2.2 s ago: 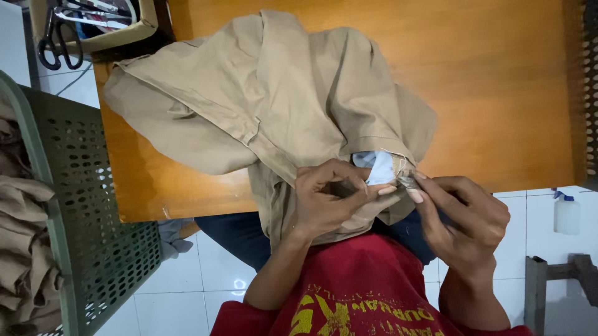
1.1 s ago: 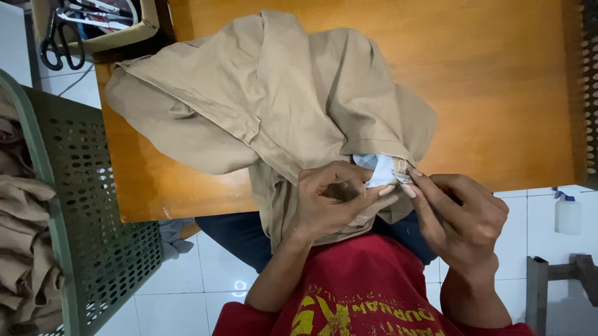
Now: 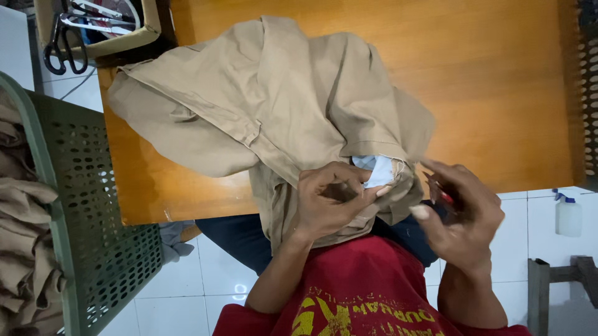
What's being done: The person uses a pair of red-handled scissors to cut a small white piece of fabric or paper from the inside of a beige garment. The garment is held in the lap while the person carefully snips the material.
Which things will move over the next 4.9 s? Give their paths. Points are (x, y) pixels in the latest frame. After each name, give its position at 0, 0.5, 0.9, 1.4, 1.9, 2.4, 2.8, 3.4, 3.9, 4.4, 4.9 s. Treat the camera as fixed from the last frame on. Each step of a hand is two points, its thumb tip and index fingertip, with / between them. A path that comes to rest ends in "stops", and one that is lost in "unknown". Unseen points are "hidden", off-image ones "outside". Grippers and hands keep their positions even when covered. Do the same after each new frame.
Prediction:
red-handled thread snips: (441, 193) (419, 179) (426, 177) (430, 176) (428, 167) (424, 157) (436, 172) (452, 185) (438, 250) (415, 206) (414, 190)
left hand: (378, 189)/(361, 189) (377, 183)/(363, 186) (373, 179)/(353, 180) (386, 175)/(388, 147) (395, 167)/(393, 163) (382, 168)/(376, 168) (384, 168)/(383, 171) (391, 174)/(396, 181) (385, 171)/(393, 173) (401, 177)/(401, 164) (396, 172)/(402, 175)
right hand: (413, 203)/(425, 163) (386, 166)/(387, 173) (394, 160)/(395, 168) (397, 156)/(399, 163) (397, 151)/(402, 162) (388, 145)/(394, 156) (400, 159)/(402, 173) (423, 180)/(426, 197) (414, 267)/(435, 264) (409, 208)/(416, 190) (414, 194)/(420, 177)

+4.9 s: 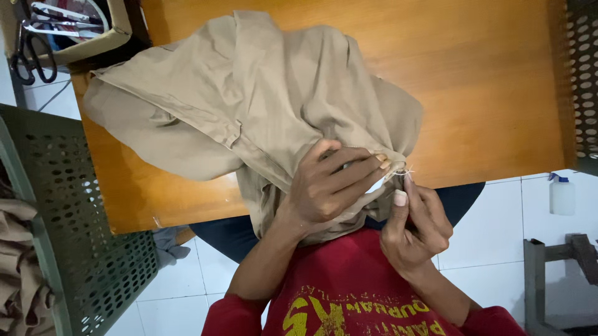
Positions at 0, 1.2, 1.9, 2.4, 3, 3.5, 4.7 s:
red-handled thread snips: (402, 187) (399, 184) (398, 184) (417, 192) (422, 177) (449, 222) (439, 165)
left hand: (378, 174)/(386, 175) (382, 169)/(383, 177) (374, 170)/(381, 176) (364, 169)/(377, 171) (371, 163)/(373, 168) (355, 150)/(354, 147) (352, 172)/(350, 171)
right hand: (403, 191)/(408, 173) (402, 185)/(404, 171) (402, 183)/(402, 170) (400, 182)/(419, 154) (396, 159)/(397, 157) (414, 236)/(409, 224) (413, 152)/(410, 149)

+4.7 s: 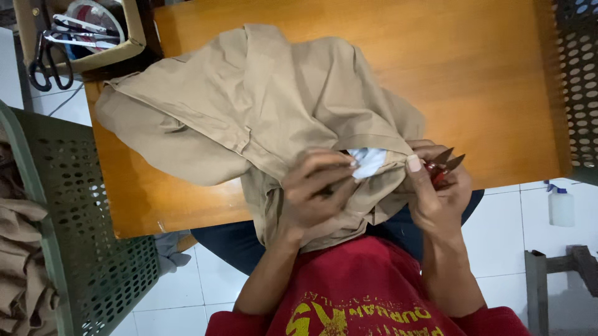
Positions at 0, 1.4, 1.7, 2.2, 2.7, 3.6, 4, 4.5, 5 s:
red-handled thread snips: (439, 169) (438, 169) (441, 152) (448, 150) (448, 157) (438, 151) (437, 169) (427, 185) (426, 196)
left hand: (356, 174)/(354, 173) (395, 188)/(371, 173) (382, 172)/(375, 177) (374, 164)/(373, 178) (387, 163)/(375, 162) (373, 167)/(371, 173) (361, 158)/(368, 165) (373, 169)/(368, 173) (377, 180)/(402, 137)
right hand: (414, 157)/(411, 154) (407, 153)/(407, 164) (407, 153)/(411, 156) (395, 134)/(415, 143) (406, 139)/(417, 151) (399, 141)/(410, 150) (394, 160)/(411, 149) (391, 169)/(389, 172) (394, 184)/(397, 184)

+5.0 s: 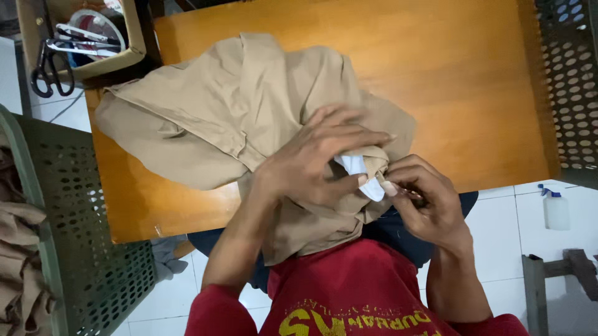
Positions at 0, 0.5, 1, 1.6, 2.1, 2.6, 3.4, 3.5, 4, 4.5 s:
red-handled thread snips: (416, 195) (421, 179) (428, 162) (426, 157) (428, 165) (419, 159) (406, 177) stops
left hand: (368, 180)/(392, 139) (376, 147)/(375, 141) (356, 145)/(366, 98) (363, 150)/(361, 145) (370, 171)/(368, 156) (363, 168)/(363, 175) (362, 176)/(370, 175) (359, 175)/(369, 176) (362, 178)/(370, 176) (366, 181)/(371, 181)
right hand: (385, 184)/(388, 185) (379, 169)/(389, 171) (380, 169)/(385, 163) (379, 170)/(387, 164) (385, 167)/(391, 160) (381, 176)/(378, 167) (411, 178)/(408, 167) (411, 176)/(406, 166) (411, 178)/(410, 173) (409, 178)/(402, 169)

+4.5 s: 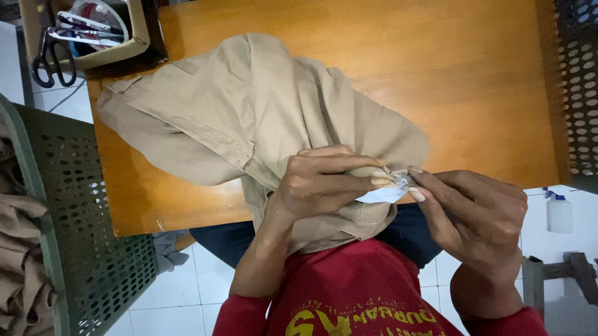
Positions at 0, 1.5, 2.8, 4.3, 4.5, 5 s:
red-handled thread snips: (411, 182) (406, 182) (406, 182) (444, 184) (426, 182) (431, 186)
left hand: (374, 185)/(380, 186) (374, 186)/(378, 184) (368, 185)/(378, 187) (372, 185)/(384, 187) (366, 182)/(377, 182) (369, 172)/(379, 182)
right hand: (419, 184)/(412, 174) (411, 183)/(410, 178) (412, 180)/(408, 176) (400, 192)/(402, 164) (388, 186)/(390, 169) (406, 168)/(404, 168)

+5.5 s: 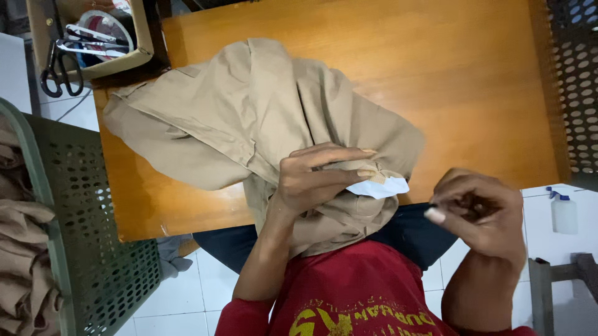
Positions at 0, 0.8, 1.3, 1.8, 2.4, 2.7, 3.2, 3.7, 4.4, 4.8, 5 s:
beige garment with white pocket lining: (282, 142) (282, 144) (283, 144) (282, 142) (274, 138) (272, 138) (262, 146) (261, 142) (255, 141) stops
red-handled thread snips: (464, 204) (414, 167) (423, 162) (380, 138) (324, 156) (331, 151) (318, 126) (329, 101) (315, 128) (323, 115) (316, 113)
left hand: (361, 175)/(365, 178) (357, 146)/(367, 138) (362, 137)/(386, 134) (323, 144)/(319, 128) (324, 164)/(285, 153) (305, 171)/(273, 161) (269, 173)/(206, 159) (291, 139)/(275, 137) (291, 140)/(285, 124) (285, 137)/(274, 115) (284, 142)/(269, 123)
right hand: (425, 213)/(437, 204) (383, 176)/(385, 141) (414, 135)/(416, 143) (380, 135)/(386, 131) (330, 151)/(335, 146) (332, 158)/(329, 145) (322, 128)/(319, 129) (336, 100)/(332, 101) (329, 112)/(329, 118) (317, 135)/(325, 115) (333, 134)/(327, 117)

